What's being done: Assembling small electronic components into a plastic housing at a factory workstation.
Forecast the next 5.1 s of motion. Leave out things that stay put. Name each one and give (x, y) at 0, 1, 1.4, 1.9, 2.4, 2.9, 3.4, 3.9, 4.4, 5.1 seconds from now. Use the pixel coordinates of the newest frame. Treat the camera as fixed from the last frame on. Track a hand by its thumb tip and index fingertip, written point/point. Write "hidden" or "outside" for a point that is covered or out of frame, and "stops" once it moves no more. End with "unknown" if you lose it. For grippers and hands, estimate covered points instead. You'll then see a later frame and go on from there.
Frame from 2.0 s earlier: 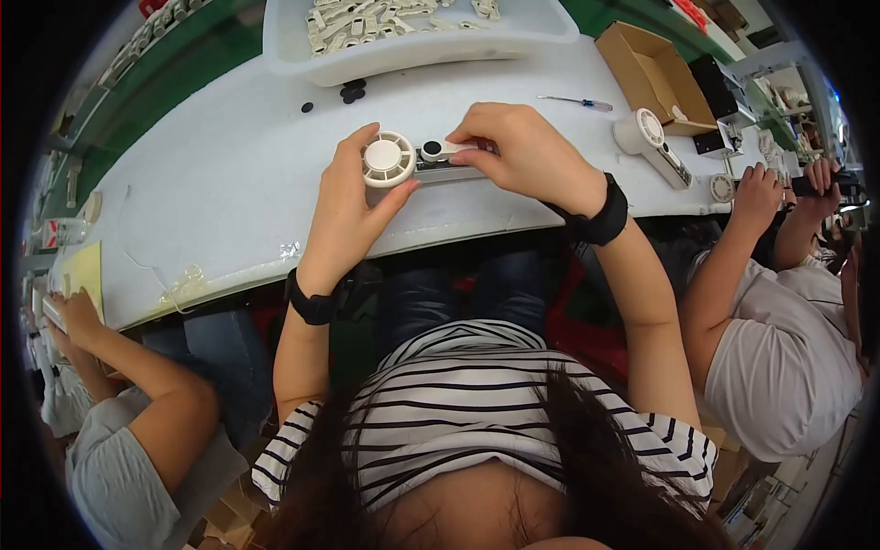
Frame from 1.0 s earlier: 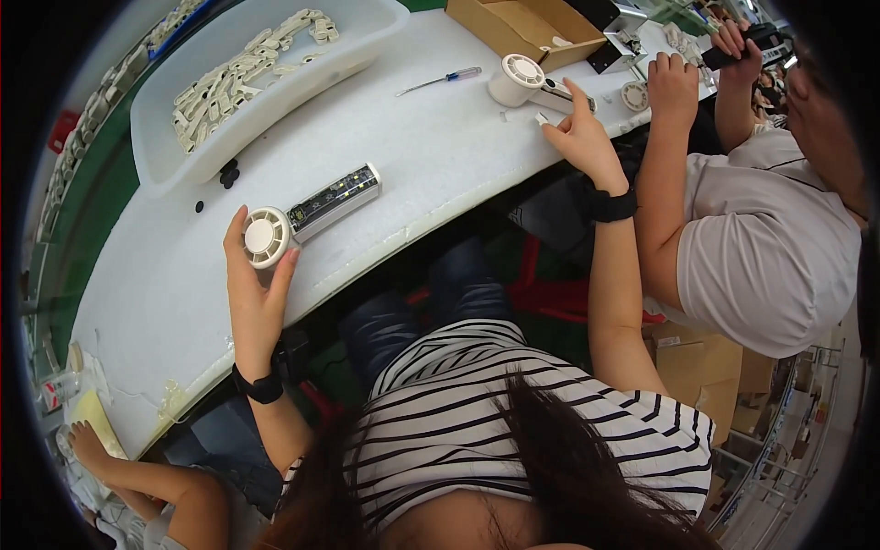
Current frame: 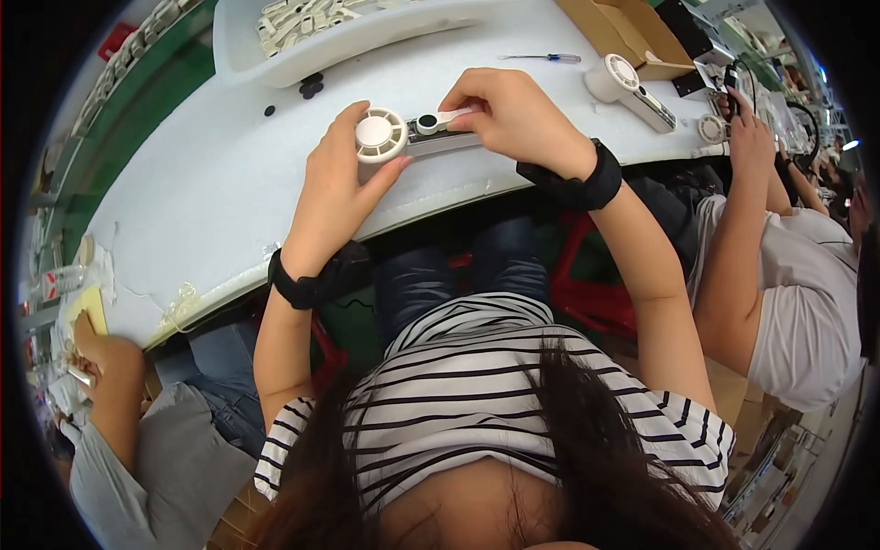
white handheld fan: (411, 135) (405, 131) (412, 141) (436, 140) (433, 135) (427, 136) (425, 149) (421, 140) (425, 141) (431, 122)
white cover plate with black button: (441, 120) (426, 119) (434, 121) (444, 121) (439, 117) (431, 125) (436, 157) (433, 153) (436, 151) (442, 118)
left hand: (405, 158)/(366, 108) (398, 156)/(365, 107) (417, 130)/(409, 117) (428, 128)/(413, 125) (411, 122)/(409, 120) (414, 124)/(405, 119) (403, 163)/(408, 120) (416, 159)/(409, 116) (423, 149)/(410, 108) (415, 127)/(398, 109)
right hand: (460, 120)/(451, 108) (443, 114)/(444, 103) (469, 120)/(470, 102) (463, 116)/(467, 103) (457, 115)/(465, 105) (447, 119)/(450, 104) (451, 156)/(445, 112) (442, 153)/(441, 114) (453, 155)/(444, 109) (445, 130)/(440, 98)

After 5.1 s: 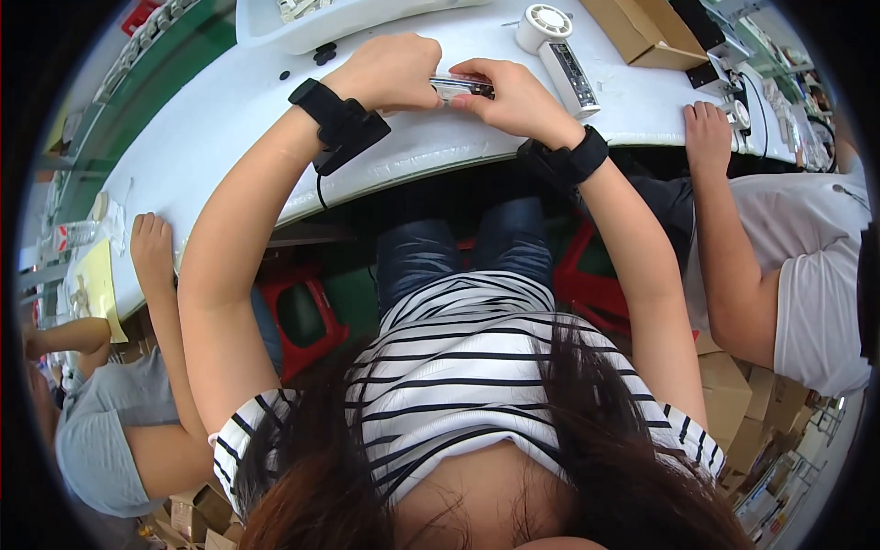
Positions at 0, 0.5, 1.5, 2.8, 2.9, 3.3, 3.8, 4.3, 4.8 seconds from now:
white handheld fan: (440, 89) (432, 93) (390, 58) (201, 141) (188, 120) (188, 120) hidden hidden hidden
white cover plate with black button: (450, 85) (446, 100) (403, 76) (200, 146) (186, 123) (186, 123) hidden hidden hidden
white handheld fan: (555, 54) (555, 54) (555, 54) (409, 63) (408, 59) (404, 56) (408, 56) (403, 61) (415, 64)
white cover plate with black button: hidden hidden hidden hidden hidden hidden outside outside (480, 19)
left hand: (425, 95)/(411, 79) (429, 109)/(420, 86) (382, 81)/(331, 63) (206, 129)/(157, 140) (224, 101)/(171, 94) (394, 86)/(375, 39) stops
right hand: (455, 101)/(453, 73) (448, 114)/(450, 83) (388, 132)/(409, 86) (444, 80)/(434, 52) (438, 52)/(433, 27) outside outside outside (483, 40)/(468, 6)

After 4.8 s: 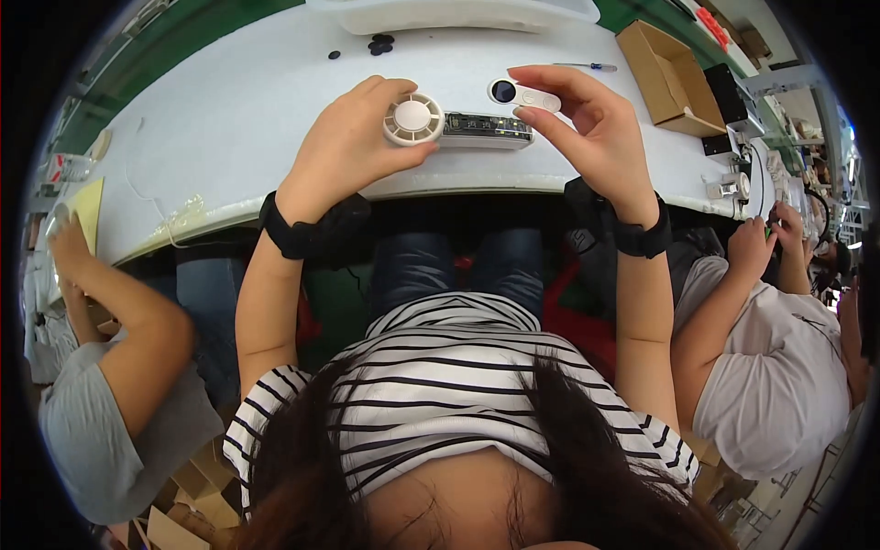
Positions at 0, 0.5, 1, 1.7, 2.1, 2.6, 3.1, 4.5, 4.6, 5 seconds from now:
white handheld fan: (450, 126) (445, 122) (444, 122) (448, 128) (448, 124) (459, 119) (458, 118) (448, 101) (438, 91) (324, 90)
white cover plate with black button: (523, 95) (485, 112) (466, 115) (467, 115) (465, 116) (470, 126) (470, 128) (466, 105) (462, 101) (334, 114)
left hand: (426, 145)/(410, 93) (427, 138)/(411, 87) (426, 135)/(411, 86) (458, 120)/(454, 104) (462, 124)/(450, 110) (451, 130)/(442, 103) (457, 135)/(449, 103) (449, 77)/(442, 51) (414, 59)/(383, 20) (338, 63)/(288, 36)
right hand: (521, 118)/(513, 78) (486, 122)/(480, 103) (468, 125)/(471, 111) (484, 113)/(487, 108) (488, 117)/(484, 102) (478, 134)/(487, 102) (472, 134)/(479, 106) (473, 128)/(470, 95) (469, 126)/(473, 90) (377, 143)/(381, 101)

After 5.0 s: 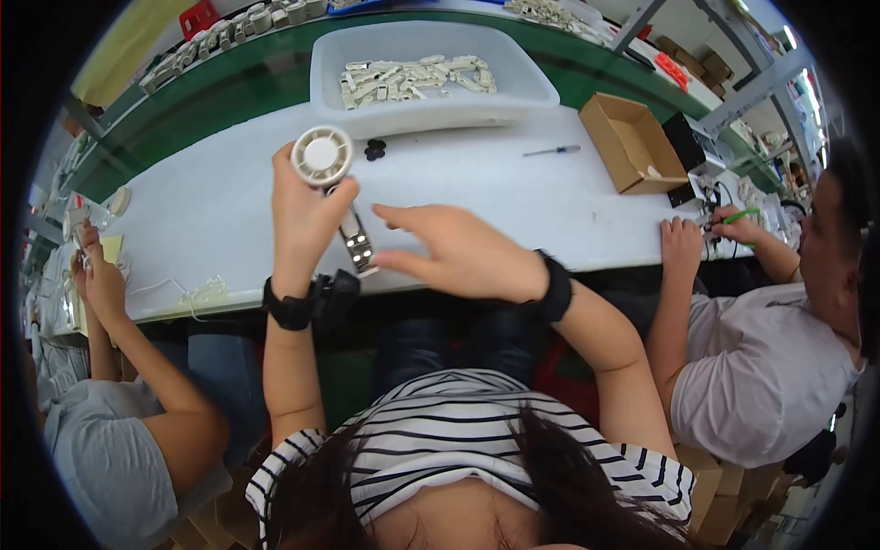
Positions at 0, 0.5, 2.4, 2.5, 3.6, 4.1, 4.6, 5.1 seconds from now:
white handheld fan: (337, 197) (255, 198) (305, 187) (305, 187) (305, 187) hidden hidden hidden
white cover plate with black button: (345, 217) (258, 212) (300, 196) (300, 196) hidden hidden hidden hidden
left hand: (349, 175)/(302, 140) (261, 177)/(233, 162) (461, 240)/(469, 221) (463, 243)/(471, 225) (397, 221)/(411, 173) (354, 289)/(414, 174) outside unknown
right hand: (387, 253)/(387, 212) (514, 87)/(521, 79) (500, 223)/(483, 225) (498, 227)/(481, 230) (468, 234)/(472, 221) stops

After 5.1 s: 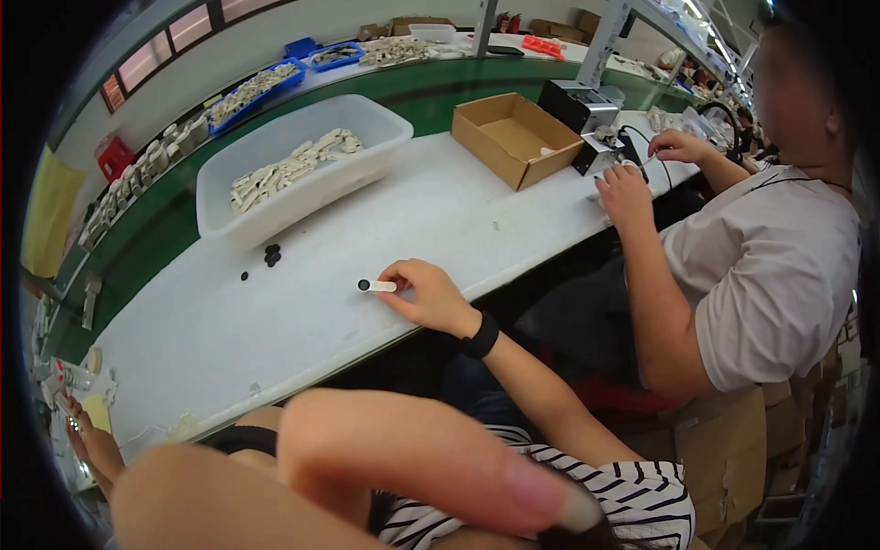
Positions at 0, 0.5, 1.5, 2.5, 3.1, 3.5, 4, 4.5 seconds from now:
white cover plate with black button: (377, 286) (382, 282) (384, 281) (390, 275) (401, 279) (404, 277) (400, 275) (397, 276)

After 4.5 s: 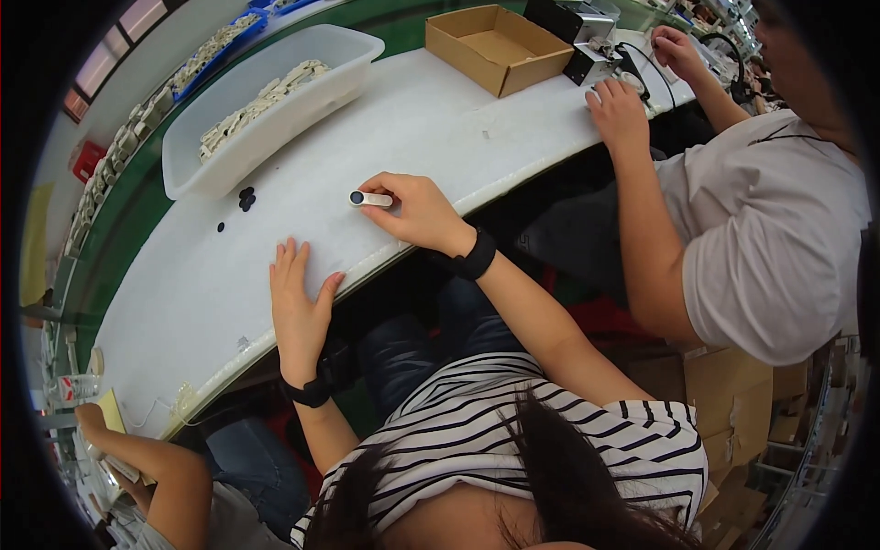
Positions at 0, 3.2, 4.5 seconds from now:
white cover plate with black button: (370, 199) (371, 194) (461, 165)
white handheld fan: (628, 92) (628, 92) (406, 162)
right hand: (366, 211)/(363, 193) (365, 214)/(361, 182) (462, 174)/(461, 153)

